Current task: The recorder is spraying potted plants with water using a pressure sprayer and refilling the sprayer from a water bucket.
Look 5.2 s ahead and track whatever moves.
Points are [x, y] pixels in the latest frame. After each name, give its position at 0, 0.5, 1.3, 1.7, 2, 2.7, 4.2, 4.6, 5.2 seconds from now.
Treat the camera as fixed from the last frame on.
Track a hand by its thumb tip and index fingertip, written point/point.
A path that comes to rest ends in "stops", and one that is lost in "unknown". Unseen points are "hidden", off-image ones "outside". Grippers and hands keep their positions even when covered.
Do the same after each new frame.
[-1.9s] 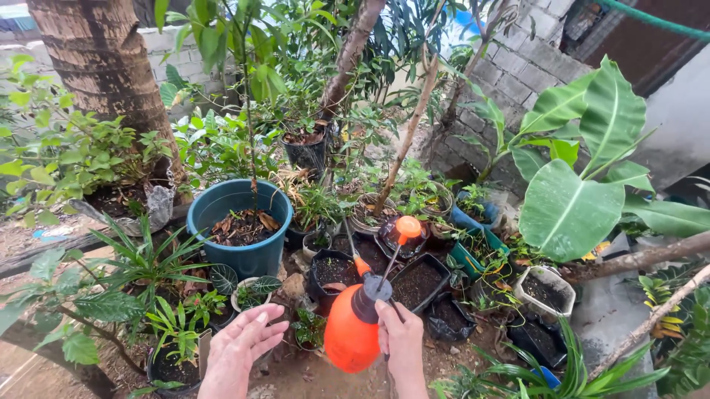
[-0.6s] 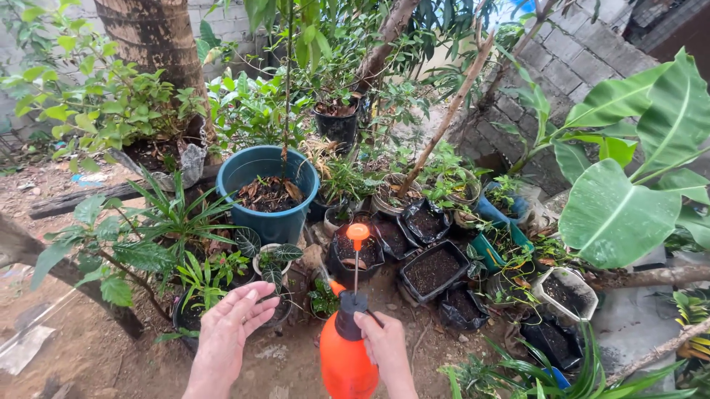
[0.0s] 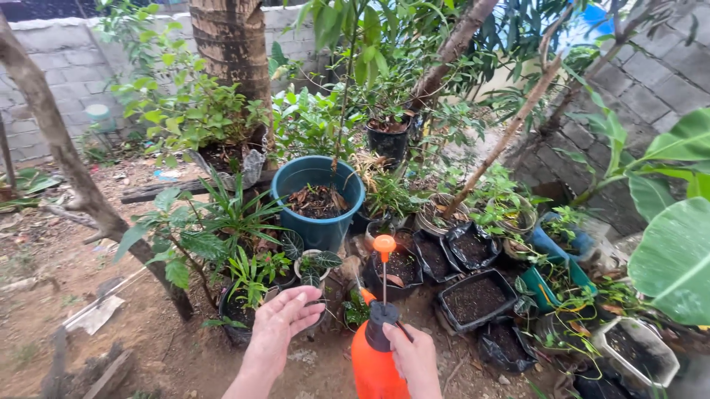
orange pressure sprayer: [378, 355] [377, 354] outside outside outside outside outside outside outside
left hand: [298, 295]/[311, 290] [287, 290]/[299, 286] [298, 300]/[306, 301] [300, 307]/[308, 309] [301, 308]/[310, 309] [342, 317]/[349, 317] outside outside outside
right hand: [389, 325]/[392, 345] [382, 325]/[380, 339] [469, 383]/[459, 393] outside outside outside outside outside outside

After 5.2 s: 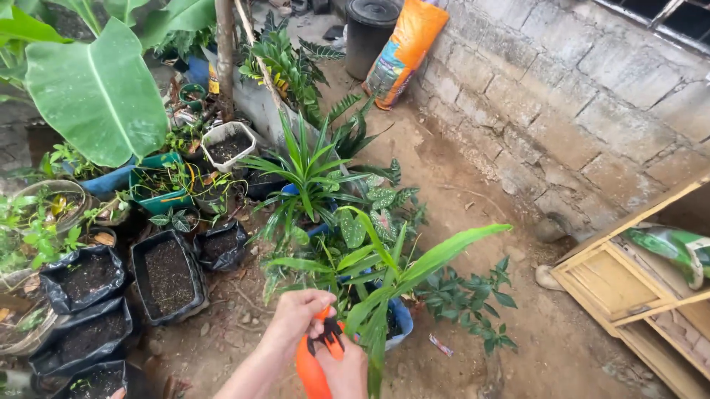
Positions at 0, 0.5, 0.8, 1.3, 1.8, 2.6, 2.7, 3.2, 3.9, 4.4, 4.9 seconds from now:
orange pressure sprayer: [316, 358] [319, 374] [314, 376] [314, 381] [298, 350] [295, 341] [292, 339] [309, 334] [303, 328] [288, 334] [271, 308]
left hand: [324, 296]/[332, 296] [333, 310]/[341, 310] [331, 301]/[339, 301] [281, 314]/[292, 305] [204, 302]/[219, 290] [195, 281]/[207, 270] [203, 280]/[215, 268] [240, 269]/[254, 261] [232, 262]/[244, 255] [216, 259]/[228, 252] [210, 257]/[221, 249]
right hand: [318, 348]/[327, 338] [324, 353]/[332, 345] [321, 361]/[332, 354] [319, 363]/[328, 360] [309, 329]/[313, 327] [305, 310]/[308, 312] [301, 309]/[305, 312] [319, 314]/[322, 323] [309, 308]/[318, 314] [302, 308]/[306, 313] [282, 291]/[289, 295]

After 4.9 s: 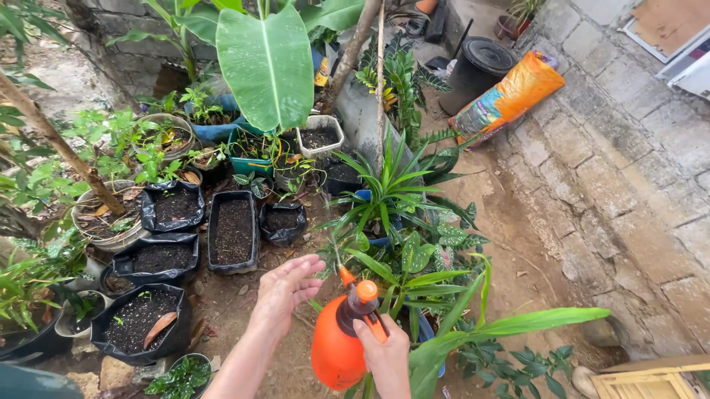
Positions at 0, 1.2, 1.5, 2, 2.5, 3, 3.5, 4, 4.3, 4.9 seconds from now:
orange pressure sprayer: [342, 336] [270, 326] [243, 326] [170, 310] [104, 320] [119, 284] [45, 312] [4, 306] outside outside
left hand: [305, 265]/[313, 257] [190, 260]/[203, 252] [159, 267]/[175, 258] [61, 262]/[86, 252] outside outside outside outside outside outside
right hand: [357, 323]/[361, 328] [275, 314]/[280, 306] [245, 318]/[258, 294] [177, 299]/[189, 284] [116, 305]/[126, 296] [124, 266]/[139, 260] [53, 294]/[66, 288] outside/[20, 281] outside outside

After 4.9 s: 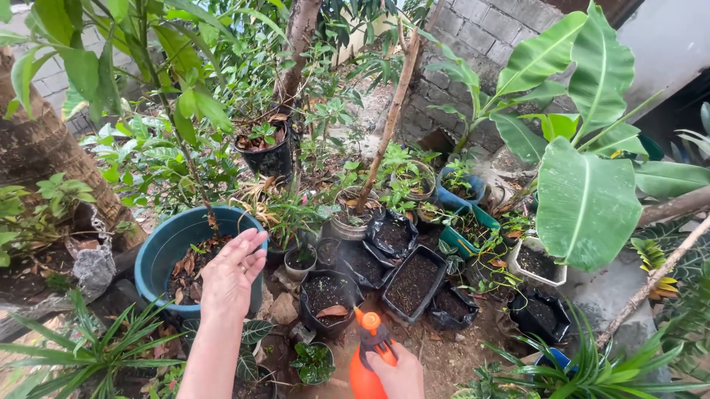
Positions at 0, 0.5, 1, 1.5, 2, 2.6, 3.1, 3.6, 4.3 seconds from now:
orange pressure sprayer: [369, 366] [341, 365] [374, 369] [362, 387] [358, 386] outside outside outside outside
left hand: [246, 240]/[252, 231] [276, 268]/[282, 257] [335, 295]/[341, 287] [360, 316]/[360, 305] [356, 322]/[356, 305] [374, 332]/[376, 317] outside outside outside
right hand: [371, 356]/[378, 342] [354, 361]/[357, 347] [387, 373]/[395, 363] [368, 391]/[378, 364] [386, 368]/[379, 393] outside outside outside outside

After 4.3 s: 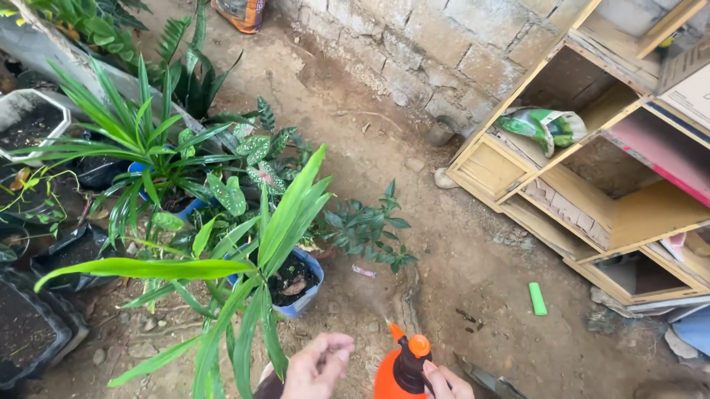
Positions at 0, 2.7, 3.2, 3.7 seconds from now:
orange pressure sprayer: [402, 375] hidden hidden [357, 104]
left hand: [342, 351]/[345, 340] [384, 128]/[381, 128] [274, 142]/[252, 146] [248, 122]/[242, 123]

